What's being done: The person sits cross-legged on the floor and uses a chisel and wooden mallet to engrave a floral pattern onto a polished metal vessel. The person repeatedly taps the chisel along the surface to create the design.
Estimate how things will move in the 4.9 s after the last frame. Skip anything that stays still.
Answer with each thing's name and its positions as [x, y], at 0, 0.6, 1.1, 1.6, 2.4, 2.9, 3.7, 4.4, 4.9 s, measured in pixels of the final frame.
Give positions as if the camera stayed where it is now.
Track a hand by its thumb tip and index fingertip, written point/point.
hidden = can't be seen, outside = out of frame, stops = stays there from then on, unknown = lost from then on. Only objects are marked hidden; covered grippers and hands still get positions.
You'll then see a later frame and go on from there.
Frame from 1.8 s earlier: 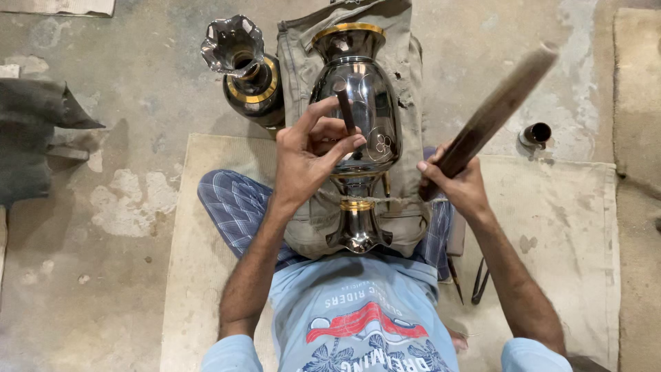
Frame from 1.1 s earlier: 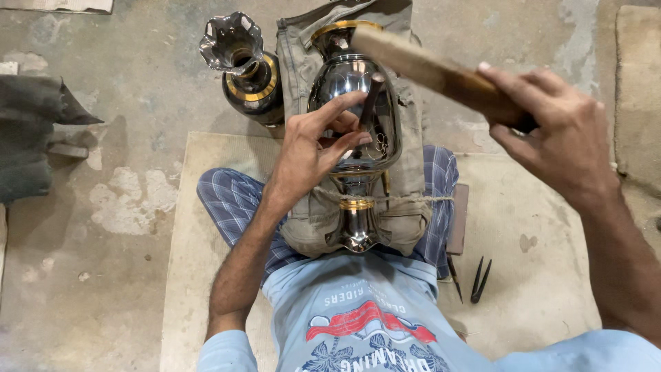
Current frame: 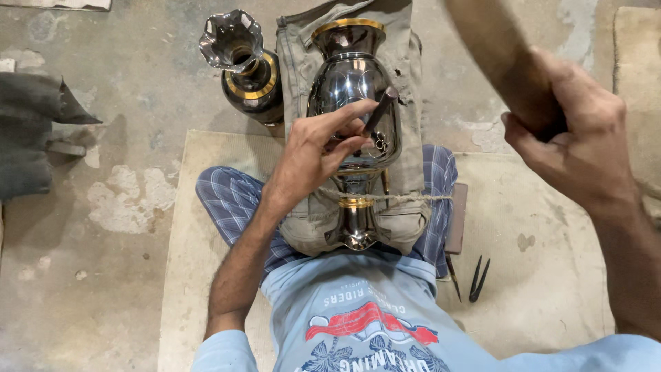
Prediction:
dark metal chisel: [378, 114] [379, 122] [378, 125] [372, 130] [358, 133] [344, 140] [339, 144] [344, 110] [345, 115]
flat wooden mallet stick: [511, 67] [491, 107] [487, 105] [487, 107] [485, 85] [461, 99] [476, 121] [498, 41] [462, 33]
left hand: [363, 143]/[373, 100] [367, 146]/[379, 104] [365, 147]/[374, 110] [363, 149]/[366, 114] [357, 151]/[353, 120] [353, 157]/[339, 127] [353, 157]/[337, 132] [355, 139]/[337, 100] [358, 143]/[338, 105]
right hand: [511, 118]/[522, 58] [514, 131]/[499, 84] [519, 120]/[511, 80] [522, 116]/[515, 80] [508, 117]/[495, 56] [502, 121]/[472, 64] [522, 129]/[468, 83] [527, 79]/[500, 0] [506, 64]/outside

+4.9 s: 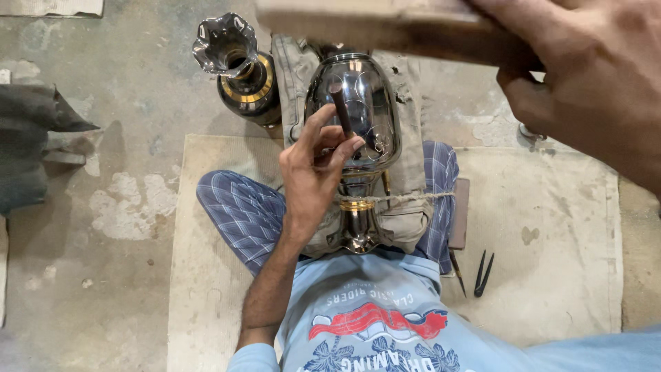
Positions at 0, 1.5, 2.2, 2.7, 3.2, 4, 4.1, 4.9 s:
dark metal chisel: [344, 115] [350, 124] [351, 135] [355, 137] [365, 137] [390, 147] [393, 149] [253, 96]
flat wooden mallet stick: [460, 29] [458, 65] [460, 99] [469, 109] [490, 118] [516, 150] [495, 153] [468, 152]
left hand: [358, 143]/[337, 105] [358, 149]/[345, 115] [359, 152]/[345, 121] [362, 155]/[350, 123] [362, 155]/[360, 123] [361, 161]/[392, 132] [366, 165]/[394, 135] [289, 109]/[257, 78]
right hand: [505, 58]/outside [511, 85]/[470, 13] [506, 109]/[465, 52] [519, 112]/[474, 68] [522, 108]/[507, 88] [518, 150]/[535, 129] [506, 155]/[515, 133] [452, 183]/[452, 139]

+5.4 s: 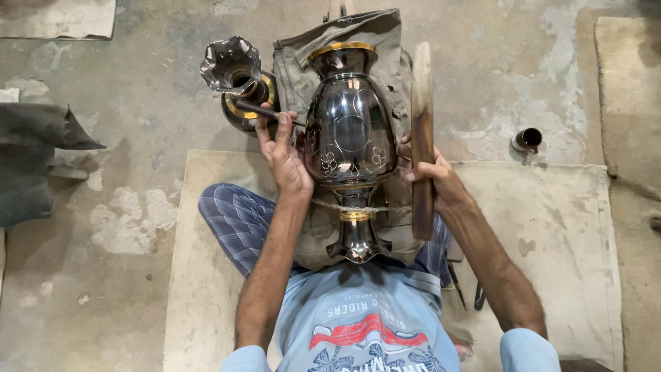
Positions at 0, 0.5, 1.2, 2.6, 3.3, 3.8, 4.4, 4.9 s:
dark metal chisel: [268, 113] [269, 113] [273, 119] [376, 116] [376, 118] [379, 125] [386, 133] [388, 134]
flat wooden mallet stick: [422, 142] [433, 152] [414, 149] [440, 132] [486, 80] [466, 113] [505, 95] [511, 89]
left hand: [283, 106]/[261, 91] [279, 96]/[261, 86] [282, 105]/[271, 95] [364, 147]/[374, 106] [364, 148]/[376, 109] [364, 153]/[377, 112] [369, 159]/[384, 119] [368, 159]/[384, 119]
right hand: [410, 174]/[398, 131] [422, 200]/[409, 156] [406, 195]/[394, 154] [457, 165]/[455, 122] [497, 124]/[505, 55] [498, 150]/[489, 91] [506, 142]/[529, 88] [494, 146]/[508, 105]

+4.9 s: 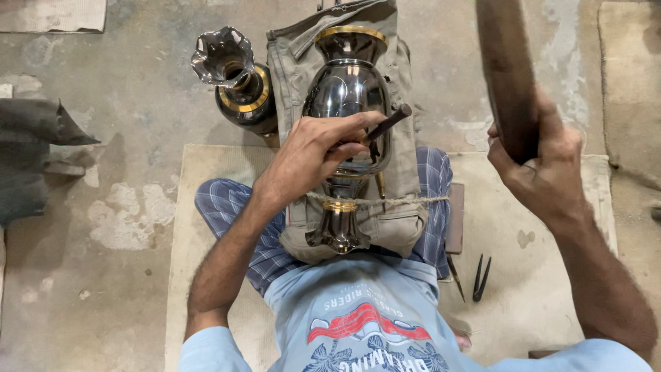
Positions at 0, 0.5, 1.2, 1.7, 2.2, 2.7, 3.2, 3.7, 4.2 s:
dark metal chisel: [384, 126] [381, 131] [364, 137] [359, 138] [349, 151] [343, 152] [352, 109] stops
flat wooden mallet stick: [510, 77] [485, 99] [491, 86] [466, 110] [459, 124] [458, 126] [487, 110] [476, 84] [456, 72]
left hand: [364, 151]/[381, 111] [363, 156]/[380, 117] [356, 156]/[359, 121] [354, 154]/[355, 120] [352, 159]/[348, 134] [348, 158]/[336, 130] [357, 141]/[347, 100] [360, 142]/[351, 102] [357, 142]/[347, 106]
right hand: [493, 137]/[507, 94] [498, 145]/[511, 92] [501, 129]/[515, 60] [518, 117]/[490, 89] [508, 126]/[472, 96] [496, 127]/[479, 88] [507, 137]/[484, 82] [530, 104]/[488, 50] [505, 97]/[467, 26]

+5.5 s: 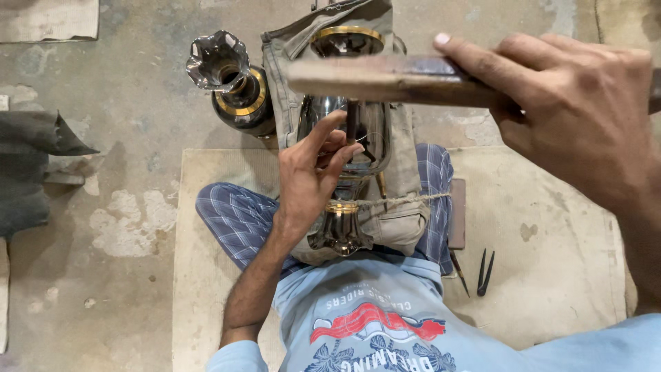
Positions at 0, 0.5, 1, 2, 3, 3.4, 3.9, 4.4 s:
dark metal chisel: [352, 122] [359, 124] [365, 136] [388, 151] [403, 197] [270, 90] [273, 93] [274, 111]
flat wooden mallet stick: [465, 84] [455, 88] [457, 104] [487, 149] [496, 238] [455, 156] [416, 138] [422, 144]
left hand: [359, 148]/[345, 110] [359, 153]/[352, 116] [360, 157]/[359, 121] [362, 164]/[389, 135] [360, 176]/[404, 176] [299, 104]/[273, 71] [283, 88]/[267, 64] [279, 101]/[271, 85]
right hand: [492, 93]/[448, 43] [486, 104]/[469, 52] [485, 115]/[479, 64] [501, 144]/[506, 131] [481, 177]/[499, 188] [425, 181]/[433, 161] [383, 167]/[393, 139] [392, 176]/[403, 133]

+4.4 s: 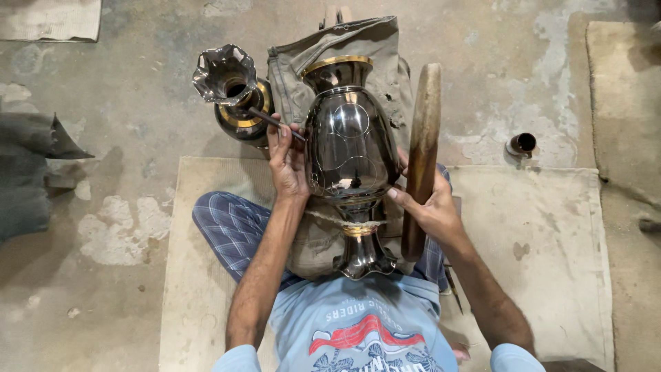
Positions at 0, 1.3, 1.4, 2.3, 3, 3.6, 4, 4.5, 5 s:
dark metal chisel: [277, 124] [388, 133] [393, 140] [396, 143] [346, 122] [372, 124] [399, 143] [410, 158] [407, 174]
flat wooden mallet stick: [421, 162] [448, 143] [437, 135] [476, 134] [463, 86] [468, 98] [470, 156] [429, 196] [467, 195]
left hand: [283, 114]/[275, 98] [369, 161]/[388, 123] [371, 164]/[396, 127] [369, 168]/[396, 130] [357, 153]/[343, 115] [362, 157]/[367, 116] [373, 164]/[400, 124] [377, 173]/[414, 146] [379, 180]/[411, 162]
right hand: [391, 192]/[403, 150] [429, 182]/[442, 152] [431, 179]/[449, 141] [488, 163]/[505, 127] [514, 111]/[472, 54] [510, 126]/[491, 72] [491, 188]/[501, 147] [435, 226]/[443, 182] [462, 211]/[488, 189]

